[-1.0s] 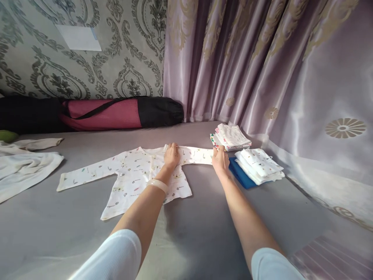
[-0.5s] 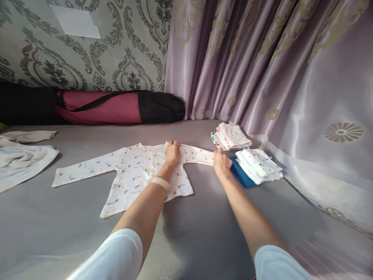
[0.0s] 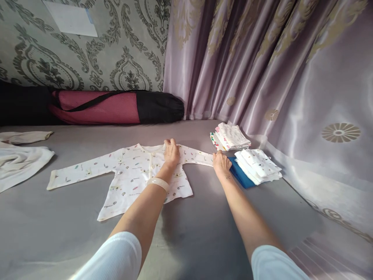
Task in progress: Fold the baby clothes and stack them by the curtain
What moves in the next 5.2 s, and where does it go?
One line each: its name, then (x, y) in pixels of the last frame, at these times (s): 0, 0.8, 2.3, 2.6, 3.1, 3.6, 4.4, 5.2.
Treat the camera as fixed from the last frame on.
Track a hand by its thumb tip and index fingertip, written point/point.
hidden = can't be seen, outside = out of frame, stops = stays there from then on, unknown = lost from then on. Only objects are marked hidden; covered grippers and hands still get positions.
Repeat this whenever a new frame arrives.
white patterned long-sleeved baby shirt: (145, 171) (145, 172) (149, 173) (149, 173) (149, 173) (149, 173) (154, 177) (146, 172)
left hand: (176, 146)/(176, 143) (183, 149)/(179, 147) (146, 169)/(142, 158) (148, 177)/(145, 168) (135, 188)/(128, 174) (124, 188)/(114, 174) (162, 158)/(165, 152) (181, 154)/(180, 146)
right hand: (215, 154)/(218, 154) (208, 149)/(205, 148) (191, 163)/(194, 152) (166, 176)/(171, 163) (148, 193)/(149, 174) (170, 182)/(173, 165) (215, 159)/(216, 159) (200, 131)/(201, 132)

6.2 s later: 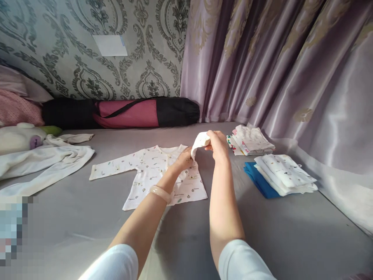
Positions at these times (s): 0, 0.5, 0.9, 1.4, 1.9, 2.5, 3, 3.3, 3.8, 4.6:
white patterned long-sleeved baby shirt: (161, 170) (164, 171) (164, 171) (168, 175) stops
right hand: (206, 134)/(207, 134) (214, 135)/(215, 135) (212, 133)/(213, 133) (188, 136)/(188, 136) (197, 155)/(197, 157) (196, 148)/(195, 150) (189, 146)/(185, 148) (189, 148)/(187, 149) (197, 151)/(193, 149) (196, 167)/(189, 164)

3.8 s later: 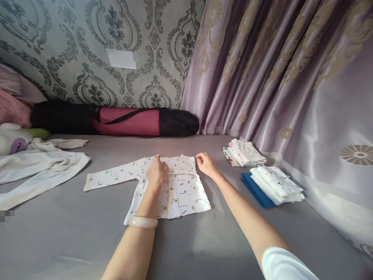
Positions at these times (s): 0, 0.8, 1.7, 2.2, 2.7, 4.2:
left hand: (163, 163)/(161, 157) (164, 165)/(167, 162) (162, 163)/(168, 161) (164, 164)/(165, 160) (172, 167)/(171, 160) (151, 159)/(150, 155)
right hand: (198, 160)/(194, 159) (198, 176)/(190, 174) (195, 157)/(193, 158) (197, 159)/(193, 157) (175, 168)/(175, 160) (177, 168)/(178, 160)

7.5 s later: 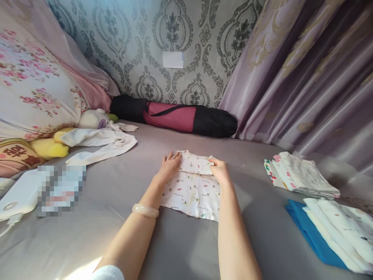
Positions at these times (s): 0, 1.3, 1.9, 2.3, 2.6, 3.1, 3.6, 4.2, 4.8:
white patterned long-sleeved baby shirt: (192, 184) (195, 188) (193, 186) (193, 186) (193, 186) (193, 186) (197, 189) (200, 176) (199, 166)
left hand: (179, 162)/(183, 156) (184, 163)/(187, 157) (187, 164)/(183, 155) (187, 164)/(183, 155) (186, 162)/(184, 155) (164, 184)/(160, 181) (157, 209)/(165, 197) (173, 172)/(174, 172) (175, 151)/(172, 153)

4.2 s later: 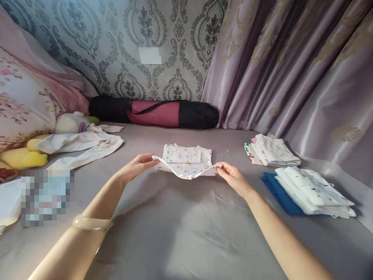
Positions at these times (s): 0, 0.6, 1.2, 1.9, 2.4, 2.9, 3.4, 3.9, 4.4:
white patterned long-sleeved baby shirt: (186, 162) (188, 156) (187, 154) (187, 179) stops
left hand: (161, 162)/(163, 163) (164, 145)/(161, 147) (169, 149)/(167, 152) (162, 171)/(159, 172) (177, 171)/(183, 168) (177, 168)/(181, 167) (180, 178)/(183, 175) (181, 182)/(174, 167) (182, 179)/(180, 165)
right hand: (216, 168)/(213, 167) (214, 150)/(214, 150) (205, 154)/(207, 153) (214, 178)/(211, 174) (198, 170)/(196, 168) (199, 169)/(198, 170) (188, 181)/(183, 174) (187, 184)/(193, 170) (195, 182)/(197, 167)

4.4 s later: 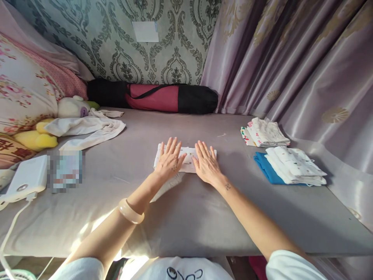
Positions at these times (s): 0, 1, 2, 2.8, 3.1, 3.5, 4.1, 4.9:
white patterned long-sleeved baby shirt: (186, 159) (189, 160) (172, 154) (166, 157) (167, 157) (169, 156) (168, 155) (192, 150)
left hand: (183, 156)/(180, 145) (185, 158)/(187, 151) (179, 161)/(185, 153) (160, 151)/(155, 147) (155, 151)/(152, 148) (148, 150)/(152, 151) (163, 157)/(156, 161) (161, 134)/(168, 139)
right hand: (194, 159)/(196, 146) (214, 159)/(214, 163) (170, 149)/(171, 145) (168, 143)/(163, 142) (164, 157)/(167, 147) (156, 159)/(159, 147) (170, 166)/(168, 163) (202, 140)/(195, 140)

